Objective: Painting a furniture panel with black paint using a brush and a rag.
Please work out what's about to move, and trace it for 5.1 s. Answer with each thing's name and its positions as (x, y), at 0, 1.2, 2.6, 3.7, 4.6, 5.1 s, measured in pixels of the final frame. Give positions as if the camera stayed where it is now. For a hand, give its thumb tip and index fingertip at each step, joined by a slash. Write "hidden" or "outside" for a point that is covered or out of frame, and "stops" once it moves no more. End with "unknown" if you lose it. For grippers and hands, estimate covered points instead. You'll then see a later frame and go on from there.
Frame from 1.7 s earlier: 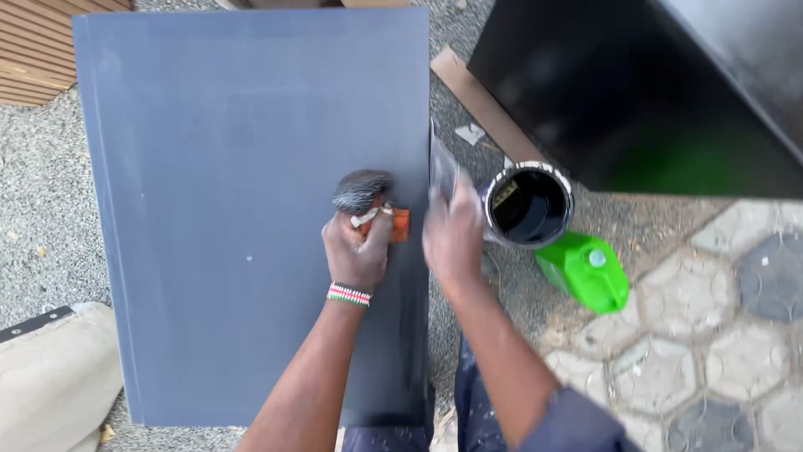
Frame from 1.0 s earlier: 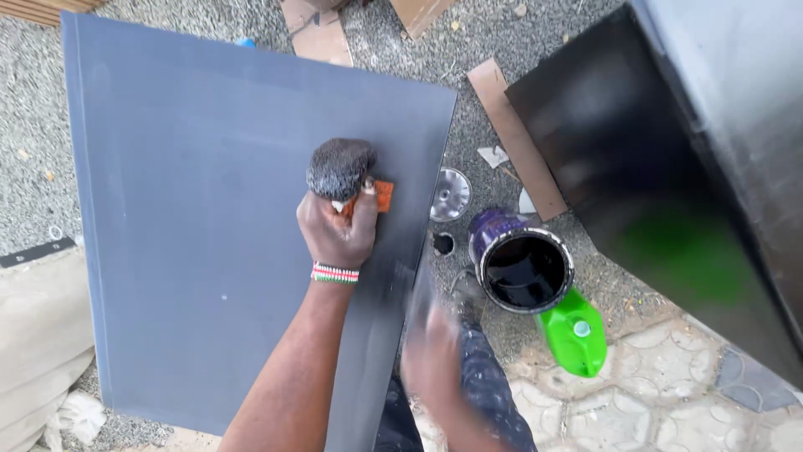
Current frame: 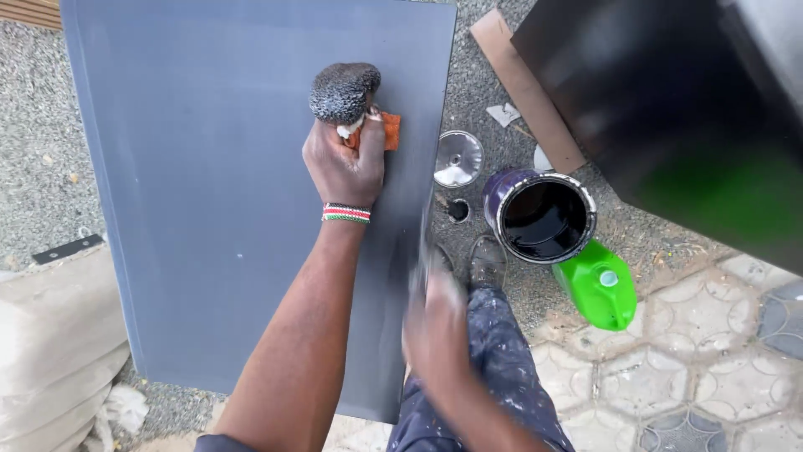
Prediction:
grey furniture panel: (261, 195) (381, 240) stops
black and orange painting rag: (351, 105) (549, 227) (544, 249) (539, 241) (530, 237) (535, 258)
left hand: (367, 111)/(362, 116) (531, 296)/(523, 298) (492, 255)/(496, 243) (483, 254)/(495, 243) stops
right hand: (418, 267)/(426, 252) (550, 225)/(557, 220) (541, 233)/(538, 232) (545, 238)/(542, 228) (530, 240)/(525, 231) (547, 256)/(537, 248)

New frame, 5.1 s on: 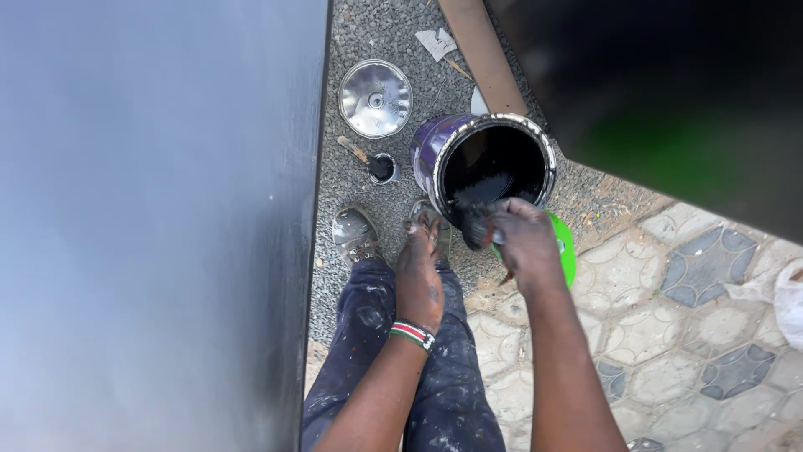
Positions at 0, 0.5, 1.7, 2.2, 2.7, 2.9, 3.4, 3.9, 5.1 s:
grey furniture panel: (151, 220) outside (58, 302) outside outside outside outside outside outside
black and orange painting rag: (481, 229) (415, 280) outside (342, 238) (331, 414) (350, 368) (373, 4) outside (347, 165)
left hand: (414, 228)/(428, 216) (247, 268)/(225, 348) (204, 160)/(190, 280) (212, 138)/(209, 275) (218, 132)/(177, 282) (191, 104)/(182, 255) outside/(164, 130) outside/(142, 122) (205, 105)/(133, 170)
right hand: (496, 226)/(484, 214) (421, 284)/(423, 248) outside (354, 233)/(352, 232) (331, 404)/(330, 374) (344, 388)/(358, 358) outside outside (358, 165)/(334, 121)

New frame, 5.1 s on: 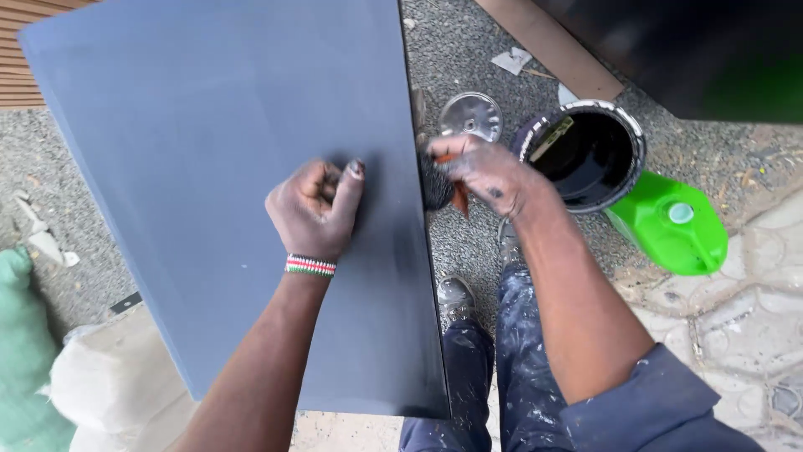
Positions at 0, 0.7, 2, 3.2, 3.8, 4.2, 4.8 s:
grey furniture panel: (248, 201) (280, 252) (228, 265) (176, 236) (182, 237) (215, 216) (243, 201)
black and orange painting rag: (439, 180) (462, 407) (402, 144) outside (449, 33) (507, 232) (596, 200)
left hand: (352, 164)/(328, 203) (337, 159)/(310, 194) (342, 168)/(335, 201) (307, 137)/(284, 189) (351, 159)/(364, 195) (366, 188)/(382, 252) (468, 244)/(493, 233)
right hand: (445, 177)/(426, 153) (471, 400)/(456, 383) (409, 159)/(400, 145) outside (440, 10)/(436, 21) (511, 208)/(508, 202) (598, 193)/(595, 183)

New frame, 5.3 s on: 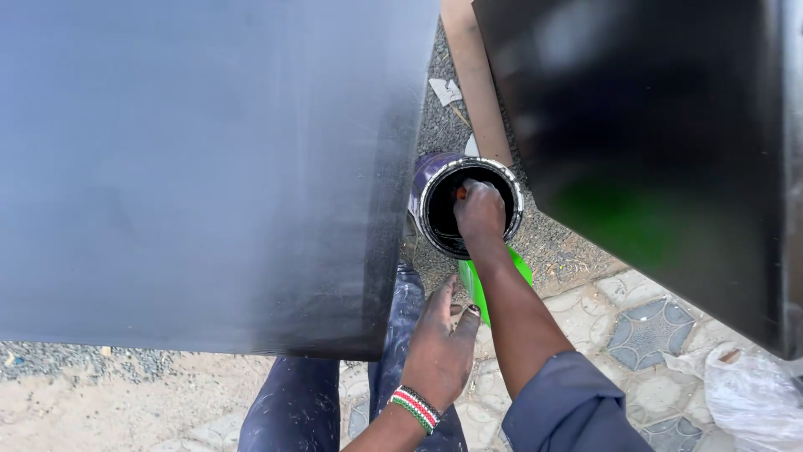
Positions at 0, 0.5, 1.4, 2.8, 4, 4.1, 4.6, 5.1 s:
grey furniture panel: (188, 163) (188, 163) (188, 163) (188, 163) (188, 163) (188, 163) (243, 122) (250, 91)
black and orange painting rag: (460, 196) (454, 209) (479, 234) (477, 262) (474, 273) (458, 275) (412, 374) (405, 289)
left hand: (471, 311)/(453, 273) (440, 283)/(426, 261) (409, 258)/(419, 252) (397, 260)/(416, 246) (466, 381)/(473, 373) (435, 330)/(439, 343) (347, 14)/(314, 111) outside/(306, 101)
right hand: (466, 200)/(463, 196) (463, 201)/(460, 198) (486, 227)/(481, 236) (481, 266)/(475, 254) (480, 267)/(479, 258) (462, 278)/(467, 256) (411, 369)/(410, 365) (402, 290)/(416, 234)

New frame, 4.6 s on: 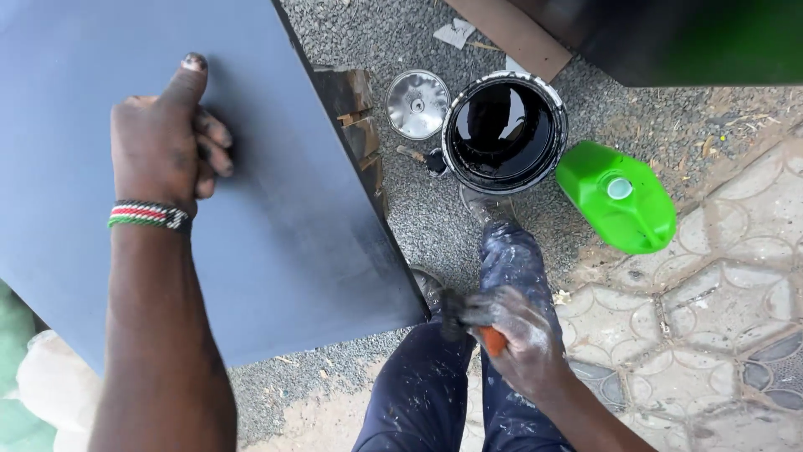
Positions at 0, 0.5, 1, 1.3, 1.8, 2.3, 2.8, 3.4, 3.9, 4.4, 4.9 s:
grey furniture panel: (182, 176) (180, 163) (184, 187) (193, 212) (189, 197) (189, 184) (184, 199) (184, 189) (172, 177) (170, 179) (177, 178)
black and orange painting rag: (468, 321) (425, 243) (375, 145) outside (337, 63) (451, 231) outside (319, 13) (430, 249) (462, 324) (345, 138)
left hand: (198, 57)/(218, 140) (184, 38)/(205, 138) (171, 32)/(219, 141) (186, 38)/(216, 147) (174, 34)/(213, 134) (153, 14)/(185, 129) (165, 16)/(175, 124) (190, 62)/(201, 146) (204, 98)/(224, 159) (187, 78)/(158, 146) (161, 26)/(225, 94)
right hand: (470, 317)/(459, 313) (417, 246)/(418, 189) (383, 132)/(377, 133) outside (336, 64)/(344, 57) (443, 232)/(445, 207) outside outside (434, 243)/(420, 234) (479, 339)/(455, 314) (367, 159)/(339, 155)

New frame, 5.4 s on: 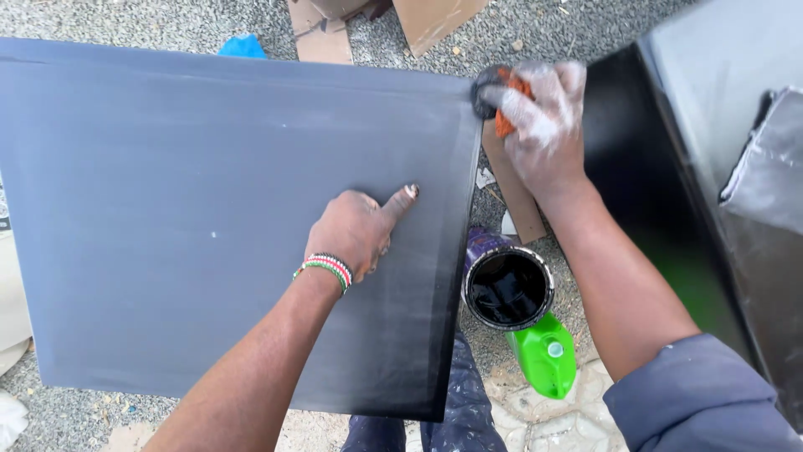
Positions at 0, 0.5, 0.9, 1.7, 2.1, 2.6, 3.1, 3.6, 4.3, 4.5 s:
grey furniture panel: (245, 232) (237, 222) (234, 241) (262, 197) (300, 217) (314, 220) (327, 217) (334, 208) (304, 211) (294, 210)
black and orange painting rag: (498, 97) (459, 78) (425, 112) (497, 312) (455, 396) (492, 292) (486, 338) (459, 301) (468, 247) (465, 305)
left hand: (415, 186)/(378, 246) (414, 186)/(381, 242) (406, 204)/(389, 256) (404, 308)/(358, 343) (389, 329)/(339, 363) (437, 290)/(401, 332) (431, 286)/(396, 333) (431, 282)/(393, 321) (433, 282)/(403, 328) (429, 269)/(407, 321)
right hand: (511, 87)/(488, 87) (463, 57)/(471, 43) (432, 89)/(439, 82) (513, 304)/(512, 297) (467, 385)/(473, 361) (490, 294)/(498, 278) (493, 328)/(490, 320) (462, 294)/(447, 272) (467, 255)/(483, 240) (475, 306)/(477, 308)

